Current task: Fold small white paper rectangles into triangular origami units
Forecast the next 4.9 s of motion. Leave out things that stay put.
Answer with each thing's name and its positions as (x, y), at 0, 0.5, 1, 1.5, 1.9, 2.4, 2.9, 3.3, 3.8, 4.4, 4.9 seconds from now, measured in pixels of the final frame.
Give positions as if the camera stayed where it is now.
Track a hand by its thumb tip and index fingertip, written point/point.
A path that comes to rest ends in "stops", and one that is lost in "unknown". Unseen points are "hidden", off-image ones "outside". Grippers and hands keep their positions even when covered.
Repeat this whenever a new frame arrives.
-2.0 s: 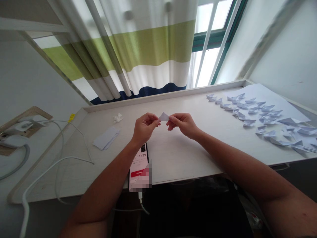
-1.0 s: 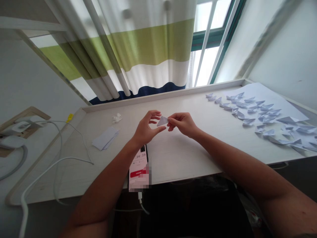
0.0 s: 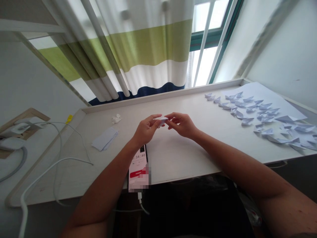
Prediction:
folded white paper origami boat: (162, 120) (162, 121) (162, 123) (159, 121) (161, 123) (165, 126) (162, 123) (160, 121) (162, 120) (162, 121) (163, 124)
left hand: (163, 121)/(163, 116) (166, 122)/(166, 118) (164, 124)/(165, 121) (165, 123)/(157, 122) (167, 125)/(163, 124) (170, 129)/(166, 128) (167, 122)/(164, 124) (163, 119)/(161, 122) (165, 122)/(162, 124) (165, 122)/(163, 123) (166, 126)/(164, 127)
right hand: (163, 121)/(163, 120) (161, 123)/(163, 122) (165, 123)/(163, 122) (162, 123)/(159, 121) (161, 123)/(163, 126) (163, 122)/(166, 126) (162, 122)/(165, 128) (161, 127)/(162, 126) (163, 122)/(163, 123) (163, 126)/(163, 125) (162, 127)/(164, 127)

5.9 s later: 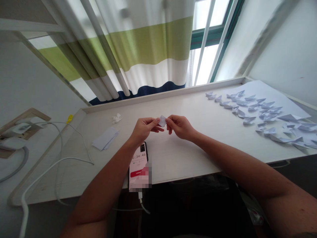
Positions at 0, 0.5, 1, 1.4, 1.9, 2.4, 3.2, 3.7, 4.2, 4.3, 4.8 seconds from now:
left hand: (163, 118)/(163, 124) (169, 126)/(167, 126) (167, 124)/(164, 125) (162, 118)/(162, 120) (165, 123)/(163, 120) (165, 122)/(162, 122) (168, 124)/(165, 127) (165, 120)/(163, 121) (165, 121)/(163, 120) stops
right hand: (163, 120)/(168, 128) (164, 120)/(168, 127) (165, 121)/(162, 118) (165, 127)/(161, 123) (164, 123)/(165, 124) (163, 124)/(165, 123) (163, 122)/(163, 123) (164, 120)/(163, 121) (164, 121)/(164, 121) (163, 121)/(164, 122) (163, 124)/(165, 122)

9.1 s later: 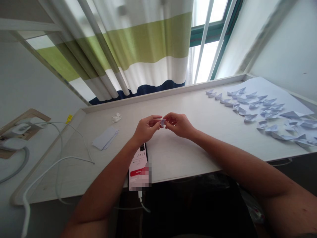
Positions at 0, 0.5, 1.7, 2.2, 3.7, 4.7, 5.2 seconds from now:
folded white paper origami boat: (162, 122) (162, 121) (162, 119) (162, 121) (162, 116) (163, 119) (163, 120)
left hand: (164, 123)/(164, 118) (164, 121)/(159, 120) (166, 121)/(165, 124) (167, 123)/(165, 125) (160, 115)/(156, 115) (165, 120)/(157, 119) (165, 123)/(161, 118)
right hand: (161, 123)/(163, 123) (163, 123)/(161, 124) (163, 120)/(161, 123) (163, 121)/(164, 124) (166, 113)/(167, 113) (163, 120)/(169, 119) (161, 124)/(165, 117)

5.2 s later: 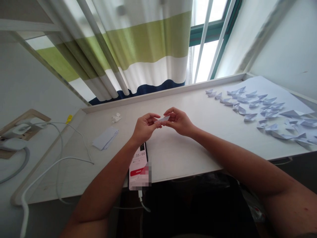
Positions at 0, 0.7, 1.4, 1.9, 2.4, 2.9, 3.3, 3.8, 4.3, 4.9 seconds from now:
folded white paper origami boat: (163, 120) (162, 120) (160, 119) (165, 121) (191, 110) (220, 86) (222, 88) hidden hidden hidden
small white paper rectangle: (105, 138) (105, 138) (105, 138) (105, 138) (105, 138) (105, 138) (105, 138) (105, 138) (105, 138) (104, 146)
left hand: (165, 122)/(161, 118) (163, 119)/(161, 120) (162, 118)/(159, 118) (166, 121)/(163, 120) (194, 111)/(189, 113) (218, 84)/(216, 88) (220, 85)/(221, 87) (165, 100)/(164, 103) (102, 151)/(104, 146) (96, 153)/(100, 146)
right hand: (161, 124)/(165, 117) (163, 121)/(162, 122) (163, 122)/(160, 121) (167, 116)/(167, 118) (196, 108)/(196, 111) (226, 83)/(225, 85) (227, 86)/(227, 86) (168, 100)/(169, 101) (108, 147)/(102, 146) (103, 143)/(102, 144)

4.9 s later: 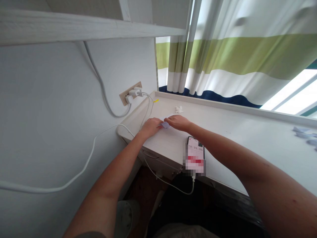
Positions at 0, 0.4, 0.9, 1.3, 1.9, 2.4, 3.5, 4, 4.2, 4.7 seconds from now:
small white paper rectangle: (164, 124) (166, 124) (168, 124) (173, 112) (238, 122) (237, 131) (237, 132) (237, 133) (238, 134) (236, 131)
left hand: (162, 127)/(165, 124) (164, 123)/(166, 123) (166, 123)/(166, 124) (173, 111)/(171, 113) (249, 122)/(240, 122) (236, 126)/(236, 127) (242, 133)/(234, 134) (243, 135)/(234, 135) (244, 135)/(236, 134) (244, 132)/(234, 133)
right hand: (168, 123)/(166, 122) (169, 121)/(165, 119) (171, 124)/(169, 123) (178, 112)/(177, 113) (250, 122)/(249, 125) (258, 127)/(250, 131) (256, 128)/(246, 131) (258, 128)/(247, 133) (261, 128)/(248, 133) (253, 130)/(238, 136)

